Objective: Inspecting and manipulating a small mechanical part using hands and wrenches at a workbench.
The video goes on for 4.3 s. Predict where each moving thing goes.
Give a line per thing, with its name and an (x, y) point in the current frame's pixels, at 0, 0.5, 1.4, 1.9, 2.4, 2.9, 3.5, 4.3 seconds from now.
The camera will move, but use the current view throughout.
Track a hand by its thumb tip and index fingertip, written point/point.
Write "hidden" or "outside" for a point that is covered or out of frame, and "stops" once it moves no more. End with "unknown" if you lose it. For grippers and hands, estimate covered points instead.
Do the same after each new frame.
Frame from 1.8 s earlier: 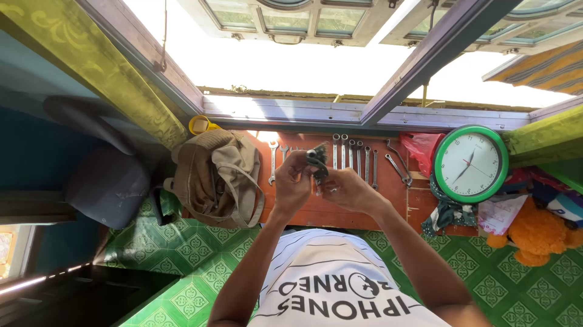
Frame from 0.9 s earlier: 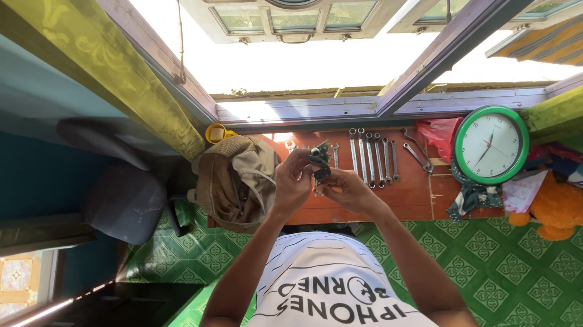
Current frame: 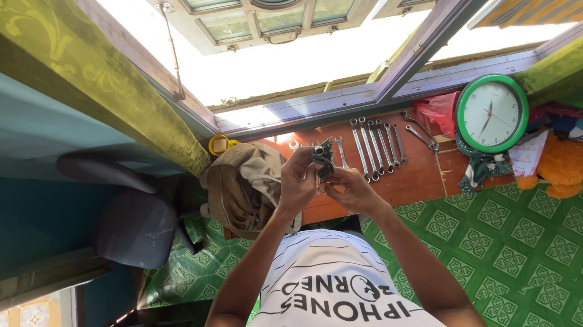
silver ring wrench: (323, 166) (329, 167) (331, 166) (329, 163) (336, 162) (341, 164) (347, 171) (349, 158)
small dark green patterned rag: (324, 158) (330, 157) (330, 159) (331, 153) (340, 157) (345, 160) (345, 159) (347, 182)
left hand: (318, 164)/(321, 151) (324, 164)/(325, 148) (327, 163)/(326, 147) (328, 159)/(324, 136) (328, 165)/(335, 144) (341, 162)/(340, 152) (340, 159)/(336, 151) (343, 180)/(345, 173)
right hand: (324, 188)/(317, 173) (327, 185)/(321, 168) (333, 190)/(328, 177) (333, 183)/(329, 175) (340, 179)/(333, 176) (348, 178)/(343, 178) (364, 187)/(357, 189) (350, 158)/(343, 155)

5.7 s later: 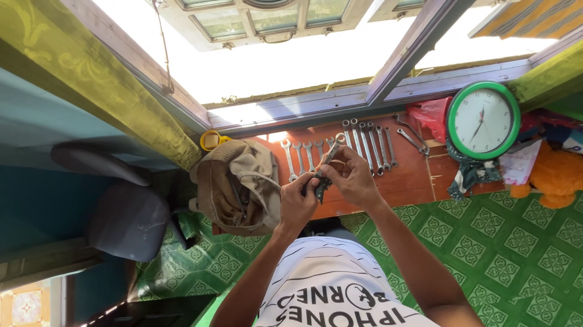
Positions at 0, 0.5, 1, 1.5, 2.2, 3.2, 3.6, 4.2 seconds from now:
silver ring wrench: (328, 158) (349, 157) (355, 161) (364, 161) (365, 163) (361, 168) (358, 167) (332, 158)
small dark green patterned rag: (320, 186) (339, 186) (349, 189) (356, 191) (358, 197) (355, 203) (352, 203) (329, 191)
left hand: (316, 177)/(319, 176) (334, 179)/(337, 177) (343, 183)/(344, 184) (350, 185)/(351, 183) (352, 187)/(351, 191) (348, 193)/(347, 199) (345, 192)/(345, 197) (323, 180)/(321, 189)
right hand: (323, 168)/(325, 159) (345, 166)/(346, 157) (352, 171)/(349, 161) (359, 169)/(361, 159) (359, 172)/(357, 160) (355, 179)/(353, 172) (352, 181)/(354, 170) (326, 171)/(325, 162)

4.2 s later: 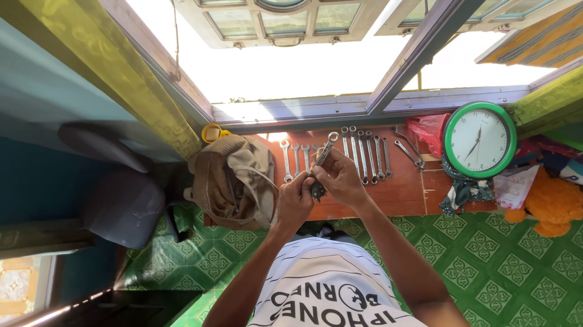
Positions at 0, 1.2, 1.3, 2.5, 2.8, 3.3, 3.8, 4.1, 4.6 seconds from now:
silver ring wrench: (322, 155) (295, 144) (294, 144) (327, 136) (334, 147) (322, 165) (312, 173) (312, 177) (318, 176)
small dark green patterned rag: (317, 188) (288, 174) (286, 174) (312, 173) (316, 155) (319, 157) (305, 163) (310, 169) (313, 169)
left hand: (312, 176)/(309, 185) (281, 163)/(280, 173) (279, 162)/(281, 171) (310, 167)/(309, 165) (308, 157)/(316, 151) (315, 159)/(312, 147) (299, 160)/(299, 149) (305, 168)/(308, 160) (309, 167)/(309, 160)
right hand: (315, 168)/(315, 159) (288, 156)/(290, 148) (287, 155)/(290, 146) (326, 144)/(320, 140) (334, 154)/(328, 155) (325, 168)/(320, 179) (317, 179)/(316, 183) (315, 184)/(314, 195) (322, 180)/(325, 185)

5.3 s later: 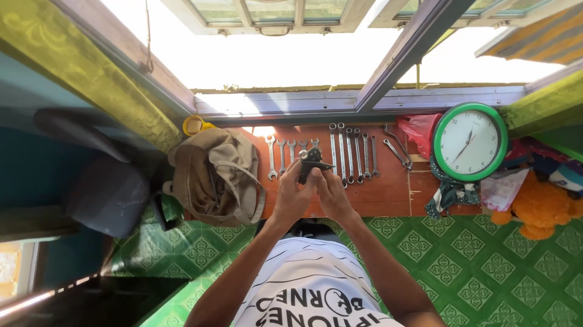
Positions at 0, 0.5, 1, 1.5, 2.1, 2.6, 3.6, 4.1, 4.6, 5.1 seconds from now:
silver ring wrench: (313, 170) (317, 172) (315, 170) (317, 170) (321, 168) (307, 161) (294, 165) stops
small dark green patterned rag: (312, 163) (319, 167) (318, 166) (319, 167) (323, 165) (307, 150) (297, 162) stops
left hand: (317, 169)/(319, 165) (311, 166)/(307, 154) (310, 165)/(309, 159) (311, 165)/(310, 157) (314, 162)/(313, 155) (300, 150)/(301, 147) (292, 162)/(288, 159) (294, 157)/(287, 155) (291, 157)/(283, 154) (295, 160)/(286, 155)
right hand: (318, 172)/(310, 171) (319, 175)/(318, 187) (319, 174)/(313, 183) (321, 175)/(319, 187) (325, 172)/(319, 183) (321, 179)/(316, 180) (307, 178)/(303, 185) (306, 179)/(302, 186) (303, 179)/(304, 187) (300, 179)/(302, 185)

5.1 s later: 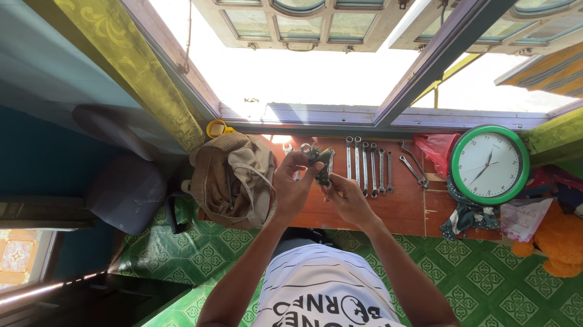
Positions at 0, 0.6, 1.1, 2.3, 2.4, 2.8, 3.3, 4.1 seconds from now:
small dark green patterned rag: (322, 165) (327, 169) (325, 164) (334, 170) (329, 166) (329, 163) (328, 162) (312, 159)
left hand: (320, 164)/(312, 160) (330, 172)/(322, 167) (328, 166)/(320, 161) (335, 173)/(326, 166) (331, 168)/(320, 161) (330, 163)/(321, 158) (328, 161)/(320, 157) (307, 161)/(304, 152)

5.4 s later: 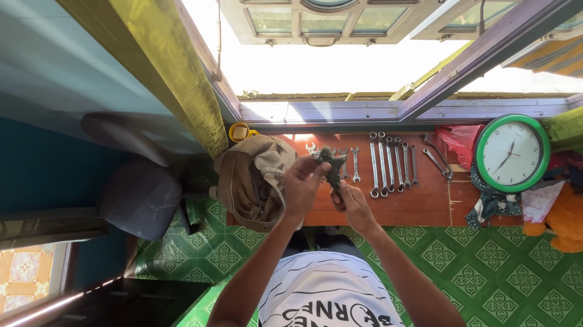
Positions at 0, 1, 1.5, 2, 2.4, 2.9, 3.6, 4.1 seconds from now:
silver ring wrench: (329, 174) (317, 171) (315, 167) (317, 159) (326, 155) (348, 146) (351, 137) (342, 140)
small dark green patterned rag: (332, 166) (319, 160) (320, 159) (321, 149) (331, 144) (353, 135) (358, 130) (350, 130)
left hand: (327, 167)/(325, 159) (312, 160)/(311, 152) (312, 158)/(313, 149) (313, 150)/(312, 137) (325, 143)/(322, 132) (349, 136)/(345, 125) (353, 131)/(349, 120) (344, 129)/(341, 118)
right hand: (344, 181)/(338, 201) (334, 177)/(320, 186) (320, 189)/(316, 190) (319, 181)/(316, 184) (330, 177)/(329, 179) (350, 166)/(348, 170) (354, 161)/(348, 162) (345, 165)/(340, 165)

